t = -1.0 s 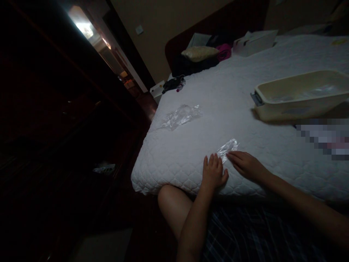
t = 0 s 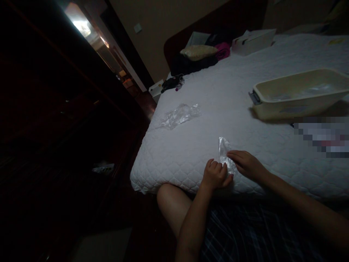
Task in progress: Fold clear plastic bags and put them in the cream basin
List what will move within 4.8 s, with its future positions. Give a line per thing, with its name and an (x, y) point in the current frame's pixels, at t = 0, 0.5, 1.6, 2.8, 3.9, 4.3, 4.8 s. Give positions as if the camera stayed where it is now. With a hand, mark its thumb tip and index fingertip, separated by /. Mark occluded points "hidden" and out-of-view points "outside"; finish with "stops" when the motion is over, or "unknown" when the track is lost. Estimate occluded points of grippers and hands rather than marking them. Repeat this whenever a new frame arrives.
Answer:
left hand: (232, 175)/(226, 165) (220, 163)/(222, 159) (220, 163)/(221, 159) (226, 163)/(221, 162) (221, 156)/(220, 159) stops
right hand: (235, 160)/(226, 156) (236, 161)/(225, 157) (233, 161)/(226, 158) (232, 157)/(232, 160) (231, 154)/(232, 157) (231, 153)/(231, 154) (230, 153)/(230, 150)

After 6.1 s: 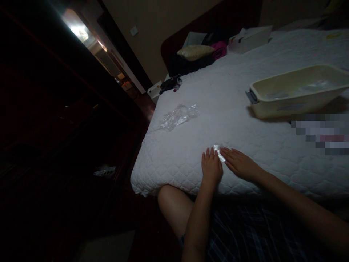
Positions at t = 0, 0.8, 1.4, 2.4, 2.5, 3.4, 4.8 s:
small folded clear plastic bag: (219, 153) (220, 152) (224, 155) (222, 152) (222, 152) (225, 155) (321, 81)
left hand: (219, 160)/(218, 150) (219, 160)/(218, 152) (220, 162)/(222, 157) (215, 155)/(215, 155) (215, 155)/(215, 154) (218, 159)/(220, 157) (244, 148)/(244, 143)
right hand: (226, 162)/(218, 153) (231, 162)/(223, 157) (236, 161)/(229, 157) (239, 155)/(236, 149) (238, 153)/(236, 147) (231, 153)/(232, 152) (330, 71)/(323, 68)

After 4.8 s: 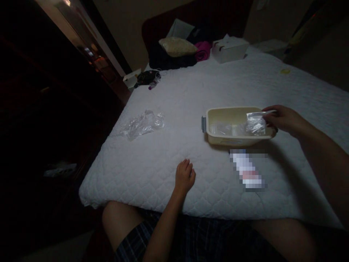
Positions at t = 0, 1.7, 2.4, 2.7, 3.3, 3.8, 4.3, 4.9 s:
small folded clear plastic bag: (256, 123) hidden (238, 130) (239, 130) (239, 128) (239, 128) hidden hidden
left hand: (192, 170)/(193, 165) (192, 170)/(193, 165) (192, 170)/(193, 165) (192, 169)/(193, 165) (185, 170)/(185, 164) (169, 181)/(168, 173) (146, 168)/(147, 163) (132, 141)/(127, 135)

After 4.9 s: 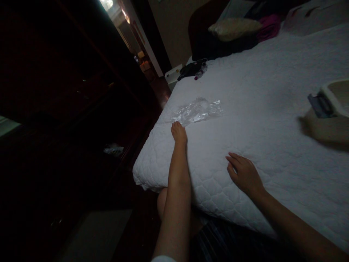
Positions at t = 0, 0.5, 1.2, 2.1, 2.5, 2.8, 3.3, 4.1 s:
thin clear plastic bag: (195, 113) (195, 113) (220, 150) (234, 166) (229, 179) (235, 184) (242, 197) (253, 181)
left hand: (182, 128)/(178, 121) (186, 130)/(188, 129) (214, 162)/(218, 162) (220, 173)/(218, 173) (210, 174)/(207, 171) (210, 172)/(209, 164) (216, 179)/(218, 169) (219, 180)/(226, 177)
right hand: (229, 163)/(226, 158) (229, 163)/(226, 158) (230, 162)/(226, 157) (249, 166)/(250, 154) (255, 165)/(253, 154) (257, 162)/(245, 160) (247, 166)/(235, 165) (270, 167)/(271, 164)

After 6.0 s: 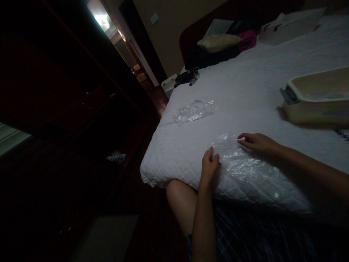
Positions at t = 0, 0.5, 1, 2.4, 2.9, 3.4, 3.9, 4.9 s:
thin clear plastic bag: (244, 164) (245, 156) (249, 160) (247, 157) stops
right hand: (238, 142)/(237, 141) (249, 141)/(244, 138) (252, 140)/(254, 140) (223, 157)/(218, 145) (234, 151)/(229, 140) (251, 144)/(247, 134) (264, 139)/(259, 131) (284, 126)/(278, 122)

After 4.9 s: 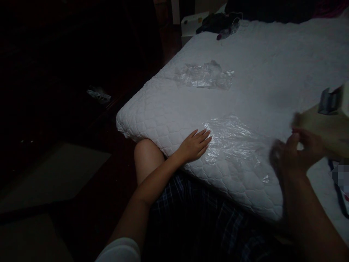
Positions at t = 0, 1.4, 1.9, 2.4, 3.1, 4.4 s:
left hand: (207, 146)/(213, 139) (208, 152)/(213, 149) (208, 150)/(212, 147) (208, 149)/(211, 147) (210, 149)/(211, 147) (213, 142)/(209, 146)
right hand: (291, 134)/(288, 128) (227, 156)/(223, 151) (220, 158)/(216, 151) (222, 158)/(216, 151) (221, 155)/(218, 153) (234, 160)/(232, 154)

